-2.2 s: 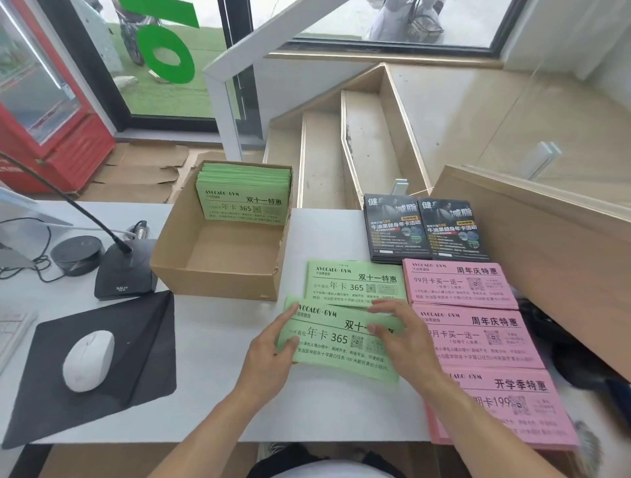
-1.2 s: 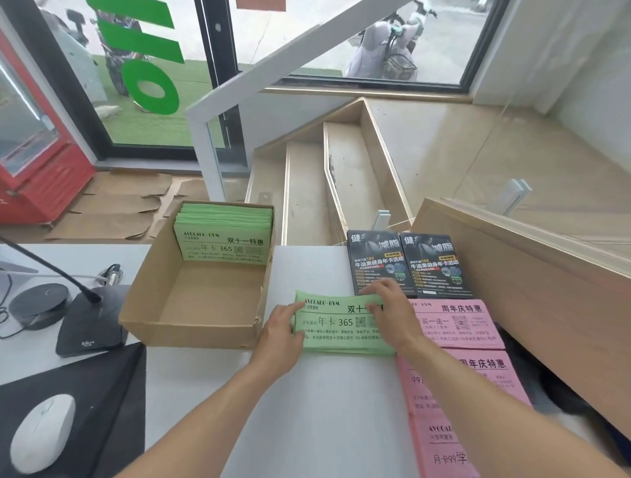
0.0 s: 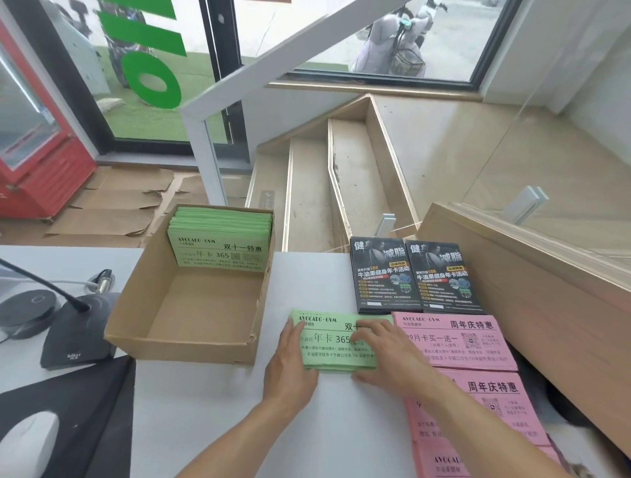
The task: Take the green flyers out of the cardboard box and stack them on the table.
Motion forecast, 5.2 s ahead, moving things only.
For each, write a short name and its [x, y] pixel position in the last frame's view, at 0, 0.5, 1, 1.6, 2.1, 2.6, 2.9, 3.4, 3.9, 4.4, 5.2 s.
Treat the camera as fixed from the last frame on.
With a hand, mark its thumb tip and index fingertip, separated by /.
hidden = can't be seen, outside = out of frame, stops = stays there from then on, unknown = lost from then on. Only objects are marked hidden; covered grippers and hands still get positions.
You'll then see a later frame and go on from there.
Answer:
bundle of green 365 flyers: [220, 250] [220, 250] [220, 250] [214, 253] [210, 273] [320, 400] [332, 412] [331, 411] [331, 410] [340, 351] [338, 340]
left hand: [313, 367]/[301, 319] [305, 335]/[305, 308] [193, 273]/[178, 242] [217, 288]/[189, 242] [185, 259]/[145, 221] [296, 404]/[292, 394] [304, 421]/[297, 410] [299, 417]/[290, 412] [288, 428]/[292, 415] [296, 352]/[290, 311] [319, 356]/[288, 314]
right hand: [353, 372]/[349, 337] [328, 342]/[329, 313] [233, 258]/[220, 231] [239, 252]/[222, 249] [232, 252]/[201, 236] [347, 389]/[322, 356] [366, 409]/[349, 378] [378, 410]/[358, 382] [383, 406]/[366, 379] [385, 336]/[368, 307] [365, 368]/[356, 324]

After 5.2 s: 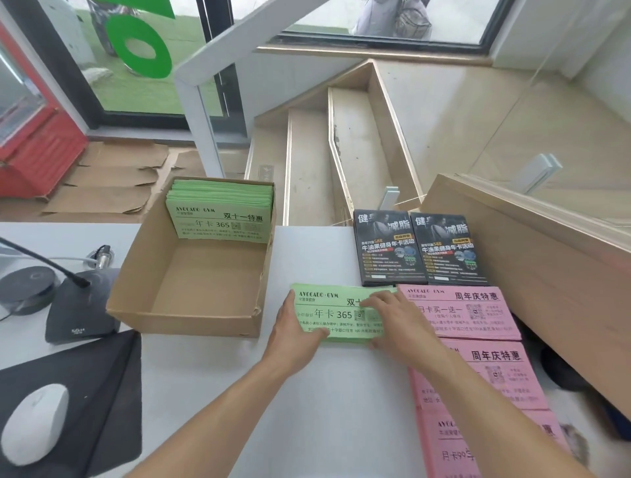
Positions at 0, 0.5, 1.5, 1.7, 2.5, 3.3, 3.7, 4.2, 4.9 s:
bundle of green 365 flyers: [219, 222] [219, 222] [219, 222] [219, 222] [219, 222] [219, 222] [211, 231] [208, 242] [344, 350]
left hand: [324, 328]/[291, 288] [329, 338]/[310, 299] [193, 263]/[187, 242] [194, 258]/[186, 240] [197, 260]/[190, 242] [199, 261]/[191, 244] [199, 260]/[190, 243] [175, 236]/[121, 215] [347, 363]/[341, 330]
right hand: [369, 339]/[360, 297] [362, 339]/[362, 290] [234, 230]/[217, 206] [235, 223]/[217, 206] [245, 231]/[217, 213] [239, 235]/[219, 219] [232, 226]/[215, 223] [234, 229]/[220, 219] [352, 368]/[347, 347]

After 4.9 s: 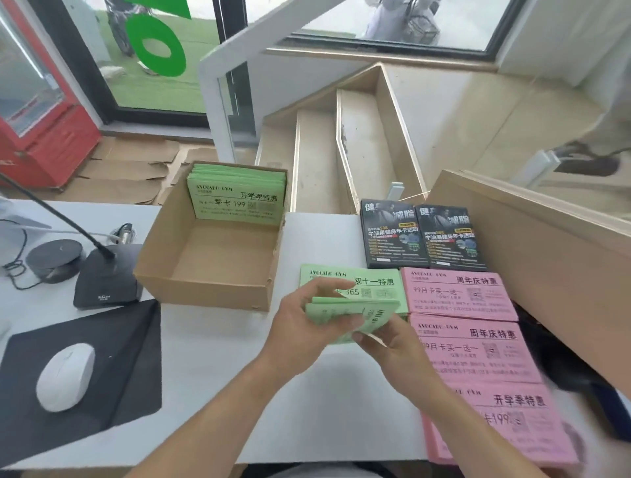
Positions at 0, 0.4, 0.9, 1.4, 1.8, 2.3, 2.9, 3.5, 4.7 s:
bundle of green 365 flyers: [351, 317] [340, 328] [359, 304] [352, 285] stops
left hand: [355, 321]/[351, 292] [352, 310]/[346, 304] [314, 287]/[307, 272] [322, 307]/[298, 268] [318, 324]/[316, 252] [313, 303]/[331, 250] [333, 314]/[331, 250] [347, 301]/[339, 260] [215, 235]/[196, 206]
right hand: [359, 334]/[354, 315] [357, 340]/[350, 322] [381, 288]/[380, 266] [361, 284]/[362, 261] [365, 322]/[362, 291] [364, 319]/[360, 292] [362, 318]/[361, 288] [352, 296]/[355, 268] [250, 213]/[236, 192]

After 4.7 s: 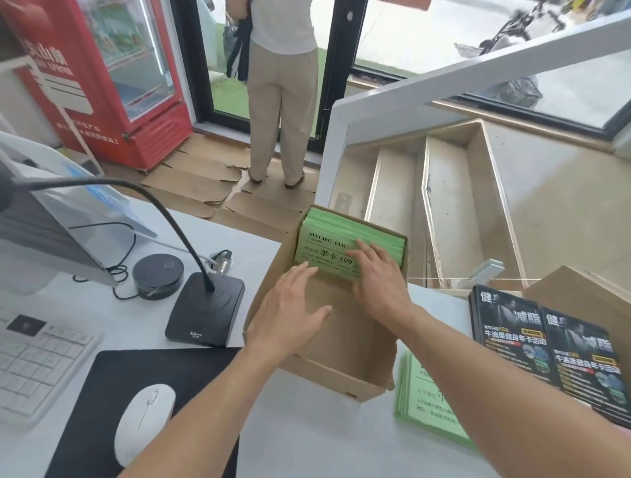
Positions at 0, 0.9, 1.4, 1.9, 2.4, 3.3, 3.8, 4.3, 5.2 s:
bundle of green 199 flyers: [337, 258] [352, 316] outside [449, 461] outside outside outside outside [446, 477]
left hand: [330, 302]/[314, 262] [336, 311]/[317, 262] outside outside/[488, 468] outside outside/[407, 458] outside outside outside/[401, 424]
right hand: [362, 278]/[350, 250] [397, 305]/[394, 304] outside outside/[506, 463] outside/[534, 468] outside/[467, 424] outside/[538, 462] outside/[517, 464] outside

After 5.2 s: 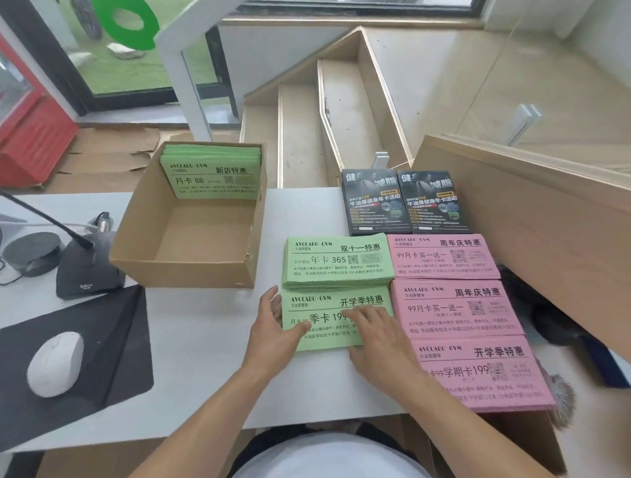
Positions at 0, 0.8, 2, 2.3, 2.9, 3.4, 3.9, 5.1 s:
bundle of green 88 flyers: [212, 179] [212, 179] [212, 179] [210, 184] [188, 182] [233, 249] [226, 334] [337, 314]
left hand: [307, 325]/[280, 288] [316, 321]/[282, 281] [182, 210]/[149, 179] [183, 208]/[146, 177] [166, 198]/[103, 167] [204, 227]/[205, 216] [219, 309]/[199, 290] [296, 317]/[280, 312]
right hand: [355, 346]/[345, 310] [340, 339]/[337, 304] [238, 168]/[215, 149] [235, 168]/[213, 157] [206, 172]/[188, 150] [258, 270]/[255, 250] [247, 317]/[253, 300] [367, 302]/[374, 268]

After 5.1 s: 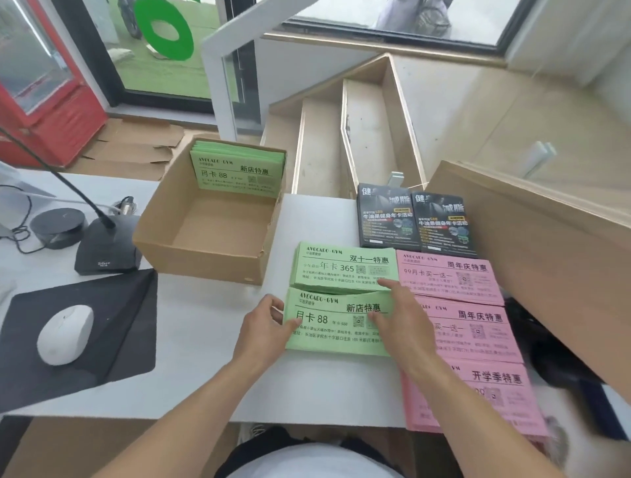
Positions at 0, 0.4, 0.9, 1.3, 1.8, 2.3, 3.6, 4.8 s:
bundle of green 88 flyers: [237, 174] [237, 174] [237, 174] [237, 174] [237, 174] [237, 174] [228, 188] [241, 315]
left hand: [300, 317]/[285, 311] [302, 324]/[277, 296] [319, 322]/[293, 293] [314, 320]/[292, 295] [308, 316]/[291, 292] [212, 206]/[209, 192] [207, 188]/[169, 165] [222, 296]/[210, 296]
right hand: [371, 312]/[381, 279] [361, 342]/[361, 310] [369, 344]/[367, 316] [367, 347]/[363, 313] [328, 321]/[335, 297] [239, 219]/[237, 193] [243, 173]/[228, 158] [257, 316]/[257, 301]

